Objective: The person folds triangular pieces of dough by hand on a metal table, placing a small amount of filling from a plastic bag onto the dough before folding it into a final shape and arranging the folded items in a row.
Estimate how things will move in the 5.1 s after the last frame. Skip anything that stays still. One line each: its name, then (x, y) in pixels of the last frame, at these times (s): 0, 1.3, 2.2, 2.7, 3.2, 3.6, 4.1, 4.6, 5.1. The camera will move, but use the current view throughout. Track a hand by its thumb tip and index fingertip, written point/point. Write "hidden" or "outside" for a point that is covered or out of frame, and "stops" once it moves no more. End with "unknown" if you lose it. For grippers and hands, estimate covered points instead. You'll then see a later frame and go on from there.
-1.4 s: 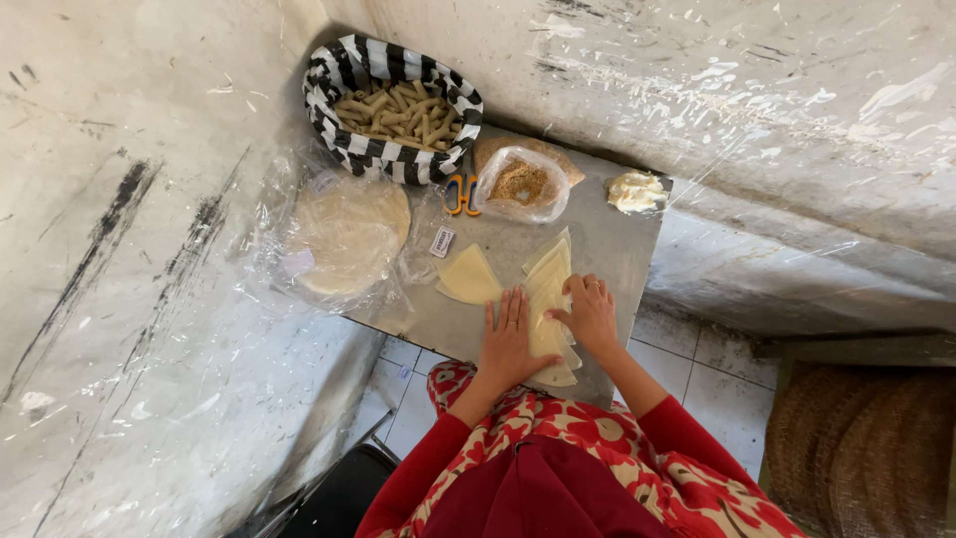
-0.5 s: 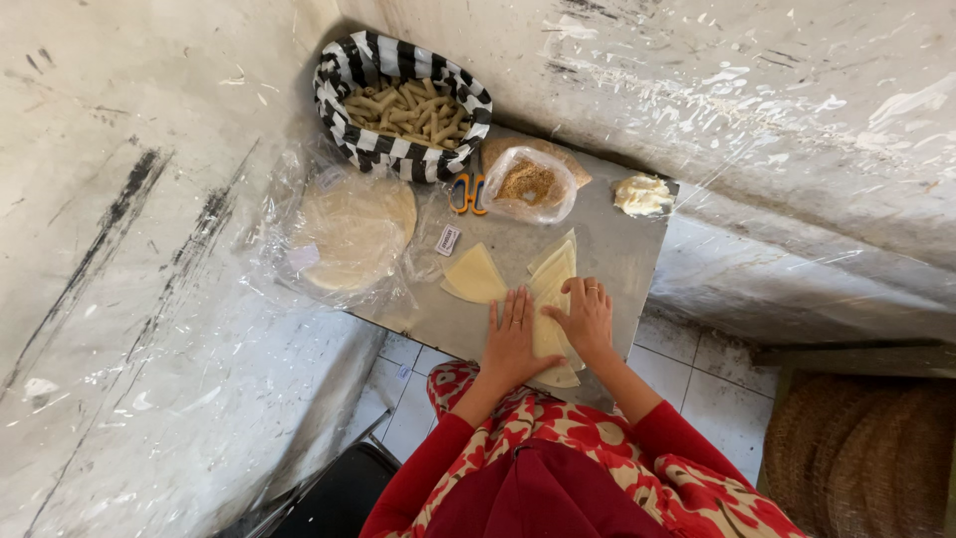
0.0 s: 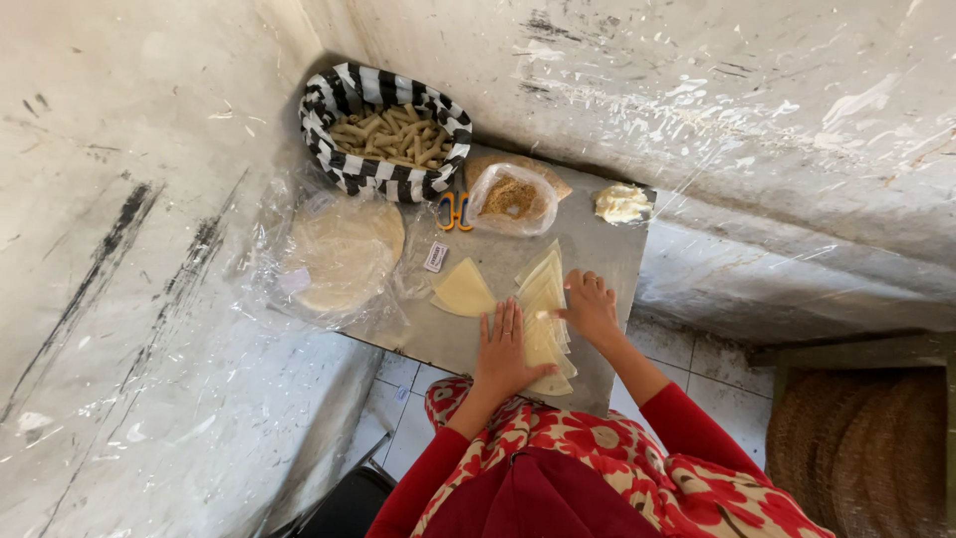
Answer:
left hand: (556, 370)/(512, 307) (559, 368)/(512, 304) (560, 370)/(516, 304) (542, 340)/(523, 298) (533, 329)/(528, 294) stops
right hand: (553, 317)/(570, 285) (537, 298)/(559, 276) (546, 294)/(563, 266) (547, 284)/(566, 258) (539, 286)/(559, 265) (540, 270)/(562, 238) (551, 244)/(570, 231) (609, 235)/(641, 225) (625, 217)/(654, 206)

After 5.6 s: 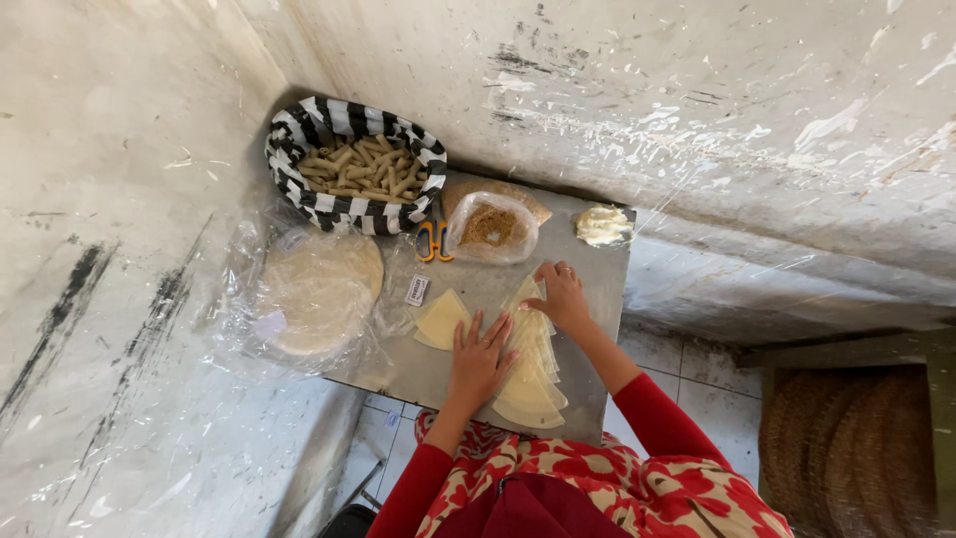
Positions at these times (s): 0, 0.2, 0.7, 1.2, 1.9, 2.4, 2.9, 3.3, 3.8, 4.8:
right hand: (523, 305)/(540, 277) (531, 302)/(548, 271) (523, 300)/(541, 277) (537, 292)/(550, 274) (544, 270)/(558, 250) (536, 267)/(557, 249) (543, 286)/(560, 266) (532, 281)/(553, 266) (545, 307)/(562, 288) (547, 349)/(565, 328)

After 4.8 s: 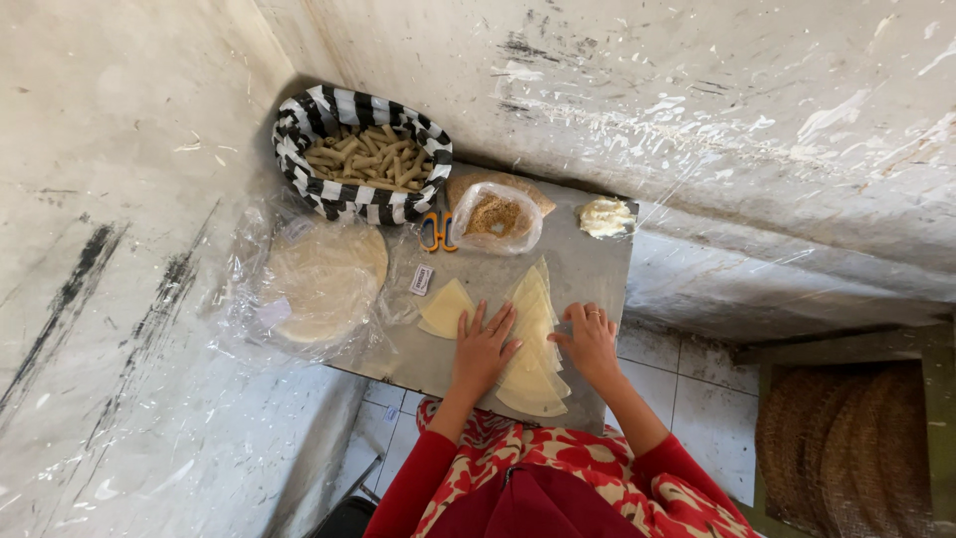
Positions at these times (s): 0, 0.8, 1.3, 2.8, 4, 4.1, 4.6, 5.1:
stack of yellow dough triangles: (445, 309) (445, 309) (445, 309) (454, 299) (356, 266) stops
small printed card scoop: (421, 279) (421, 279) (421, 279) hidden (414, 285) (416, 285) (440, 285) (473, 287)
left hand: (517, 342)/(511, 308) (538, 398)/(506, 327) (537, 397)/(502, 325) (447, 297)/(437, 282) (398, 349)/(401, 342) (397, 350)/(401, 342) (444, 290)/(448, 286) (466, 283)/(470, 281)
right hand: (549, 339)/(567, 318) (533, 380)/(539, 296) (549, 369)/(548, 287) (540, 405)/(547, 395) (418, 296)/(433, 291) (420, 290)/(432, 286) (455, 292)/(456, 283) (492, 288)/(489, 283)

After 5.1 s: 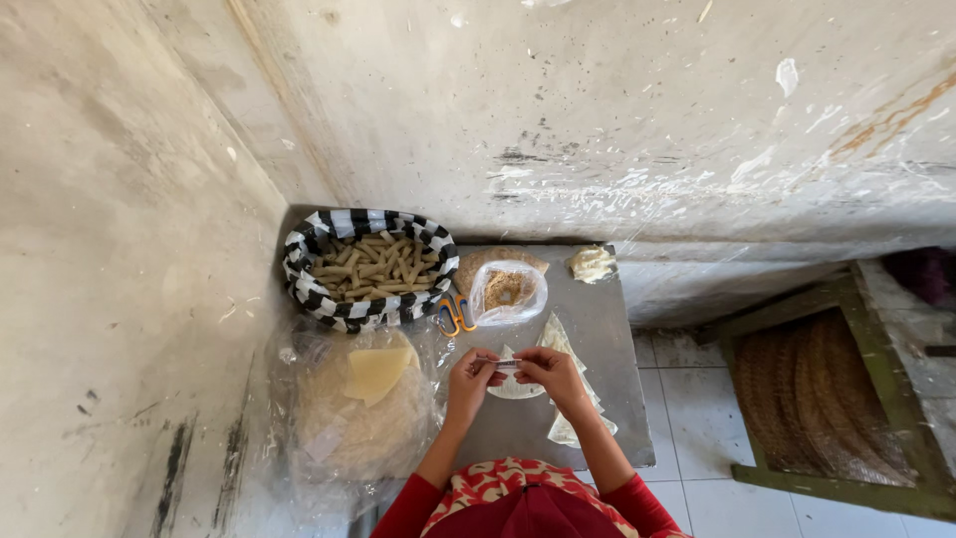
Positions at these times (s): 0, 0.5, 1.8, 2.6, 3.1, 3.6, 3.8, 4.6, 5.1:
small printed card scoop: (506, 365) (528, 355) (530, 296) (531, 299) (537, 301) (511, 380) (505, 386) (525, 308) (515, 300)
left hand: (493, 361)/(495, 357) (462, 263)/(447, 267) (506, 388)/(494, 367) (494, 382)/(487, 377) (489, 385)/(479, 370) stops
right hand: (524, 361)/(517, 355) (546, 353)/(538, 348) (538, 295)/(538, 293) (538, 297)/(537, 295) (545, 302)/(542, 300) (524, 375)/(521, 371) (518, 393)/(513, 384) (528, 306)/(533, 301) (523, 380)/(526, 371)

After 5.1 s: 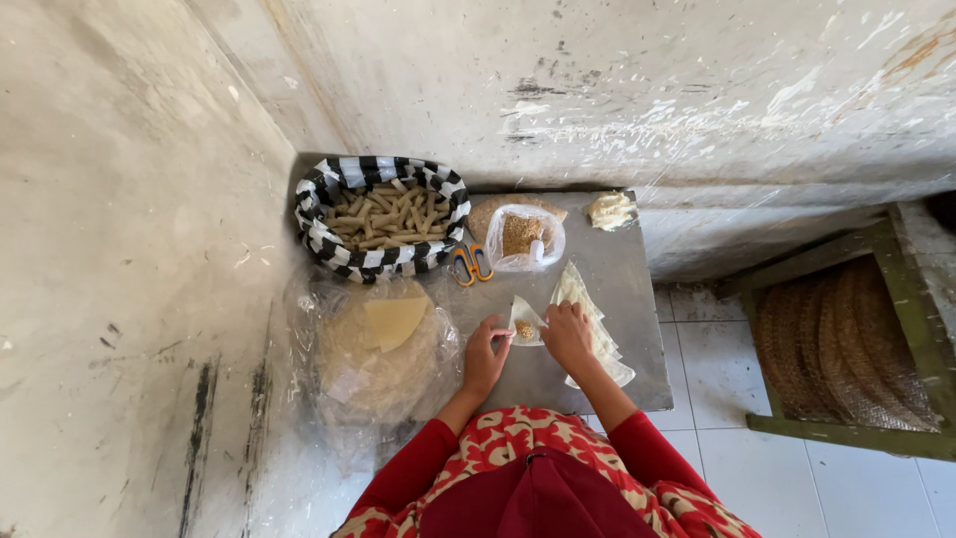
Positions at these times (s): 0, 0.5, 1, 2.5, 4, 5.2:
left hand: (507, 339)/(499, 318) (509, 346)/(507, 323) (512, 321)/(511, 319) (513, 316)/(507, 298) (509, 317)/(490, 297) (576, 376)/(569, 373)
right hand: (544, 328)/(548, 320) (526, 322)/(527, 318) (524, 328)/(523, 318) (527, 322)/(528, 316) (537, 344)/(528, 317) (617, 340)/(621, 333)

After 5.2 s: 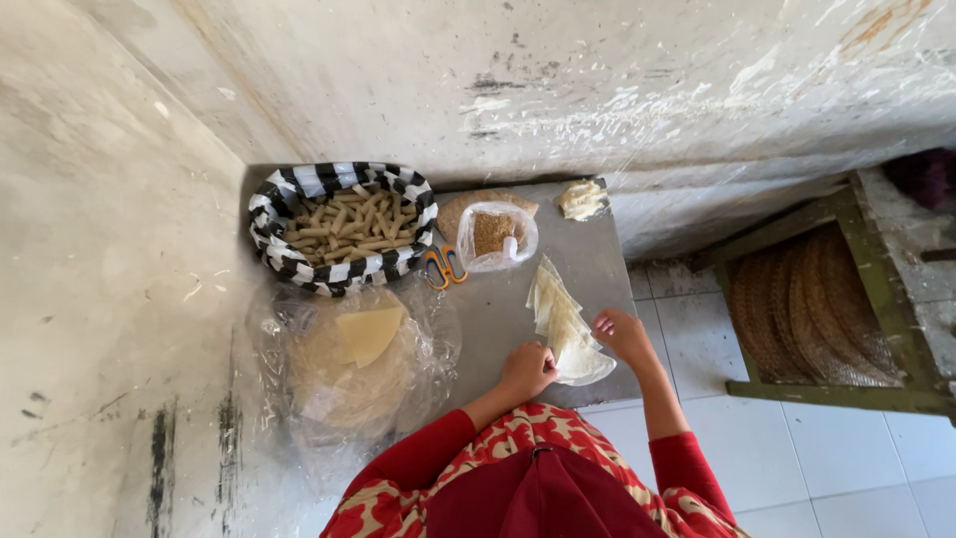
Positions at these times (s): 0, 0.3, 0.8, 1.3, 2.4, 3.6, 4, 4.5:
thin triangular dough wrapper: (583, 363) (583, 363) (577, 363) (568, 364) (511, 287) (494, 309) stops
left hand: (555, 372)/(548, 369) (552, 366)/(543, 359) (550, 377)/(545, 361) (542, 360)/(534, 353) (475, 317)/(475, 312) (478, 321)/(468, 309) stops
right hand: (594, 332)/(597, 324) (596, 345)/(600, 338) (598, 344)/(601, 338) (604, 365)/(606, 359) (514, 310)/(509, 301) (512, 231)/(511, 226) (519, 232)/(517, 228) (524, 231)/(522, 228)

